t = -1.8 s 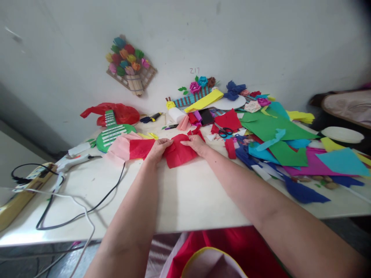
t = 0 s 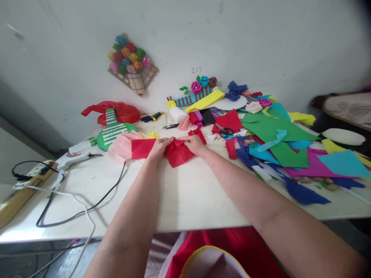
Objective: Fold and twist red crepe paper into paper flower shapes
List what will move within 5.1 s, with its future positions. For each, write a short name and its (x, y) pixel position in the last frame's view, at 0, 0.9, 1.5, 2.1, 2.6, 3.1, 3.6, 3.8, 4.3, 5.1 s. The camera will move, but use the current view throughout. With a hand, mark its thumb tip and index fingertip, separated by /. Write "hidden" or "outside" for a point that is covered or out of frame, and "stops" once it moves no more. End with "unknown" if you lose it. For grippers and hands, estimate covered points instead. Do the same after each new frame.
left hand: (175, 139)/(173, 143) (175, 139)/(174, 143) (177, 139)/(175, 145) (177, 139)/(176, 145) (180, 144)/(177, 142) (181, 147)/(178, 142) (182, 149)/(180, 140) (183, 151)/(183, 139) (182, 150)/(182, 139) (183, 153)/(179, 149)
right hand: (185, 143)/(175, 141) (186, 144)/(174, 142) (184, 135)/(179, 139) (181, 141)/(184, 145) stops

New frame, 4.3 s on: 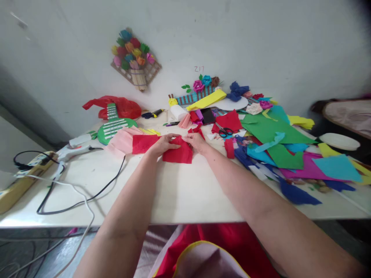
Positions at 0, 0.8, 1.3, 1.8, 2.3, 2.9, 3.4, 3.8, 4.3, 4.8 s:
left hand: (181, 147)/(181, 136) (182, 150)/(178, 146) (182, 149)/(178, 146) (182, 150)/(178, 146) (182, 150)/(178, 146) (180, 145)/(177, 141) (180, 147)/(176, 142) (182, 149)/(178, 144) (182, 150)/(179, 140) (177, 138)/(175, 144)

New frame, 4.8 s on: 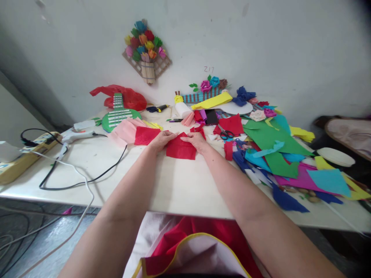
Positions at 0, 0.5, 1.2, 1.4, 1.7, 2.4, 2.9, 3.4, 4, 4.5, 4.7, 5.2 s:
left hand: (179, 134)/(177, 140) (180, 135)/(174, 140) (180, 136)/(174, 139) (180, 136)/(174, 139) (180, 136)/(175, 138) (181, 136)/(177, 138) (182, 143)/(180, 136) (184, 145)/(181, 138) (186, 145)/(183, 137) (183, 135)/(180, 131) (183, 138)/(180, 135) (182, 137)/(178, 136)
right hand: (181, 139)/(183, 139) (180, 137)/(184, 139) (183, 133)/(185, 138) (182, 133)/(185, 138) (183, 133)/(184, 138) (182, 136)/(185, 140) (182, 134)/(184, 138) (183, 134)/(186, 139) (182, 135)/(189, 140) (186, 131)/(189, 136) stops

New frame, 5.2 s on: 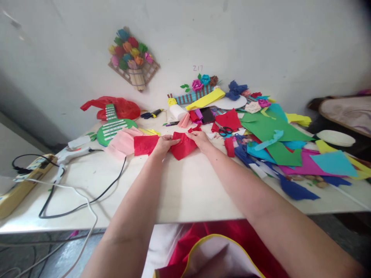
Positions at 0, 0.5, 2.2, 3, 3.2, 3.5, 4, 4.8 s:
left hand: (182, 141)/(177, 140) (179, 135)/(176, 135) (182, 139)/(179, 141) (178, 133)/(175, 140) (177, 132)/(175, 139) (176, 133)/(174, 138) (174, 132)/(173, 137) (173, 135)/(173, 137)
right hand: (186, 133)/(189, 137) (185, 130)/(184, 129) (181, 143)/(181, 137) (184, 134)/(185, 137) unknown

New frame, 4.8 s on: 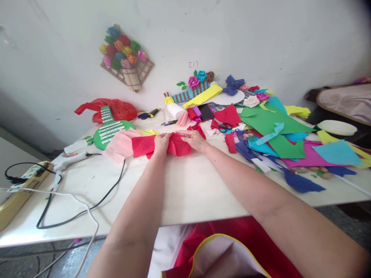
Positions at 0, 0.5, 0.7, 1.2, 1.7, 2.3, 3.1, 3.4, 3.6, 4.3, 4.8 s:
left hand: (172, 134)/(172, 136) (171, 130)/(171, 136) (175, 131)/(172, 137) (179, 131)/(177, 135) (181, 134)/(178, 137) (178, 132)/(175, 136) (181, 132)/(177, 136) (181, 132)/(177, 136) (180, 132)/(175, 137) (177, 130)/(172, 135) (176, 129)/(172, 135)
right hand: (181, 139)/(174, 132) (182, 142)/(173, 140) (182, 142)/(173, 141) (182, 133)/(184, 138) stops

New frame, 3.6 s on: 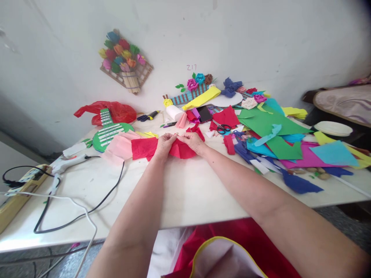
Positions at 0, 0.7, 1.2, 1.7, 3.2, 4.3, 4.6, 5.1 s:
red crepe paper piece: (182, 149) (181, 146) (180, 146) (179, 145) (176, 138) (179, 142) (179, 140) (179, 143)
left hand: (179, 134)/(174, 139) (176, 132)/(171, 137) (175, 131)/(172, 138) (172, 129)/(169, 137) unknown
right hand: (178, 137)/(182, 142) (180, 136)/(181, 141) (179, 136)/(182, 141) (179, 136)/(182, 140) (178, 136)/(179, 140) (183, 137)/(184, 138) (185, 137)/(183, 134) (187, 138)/(181, 136)

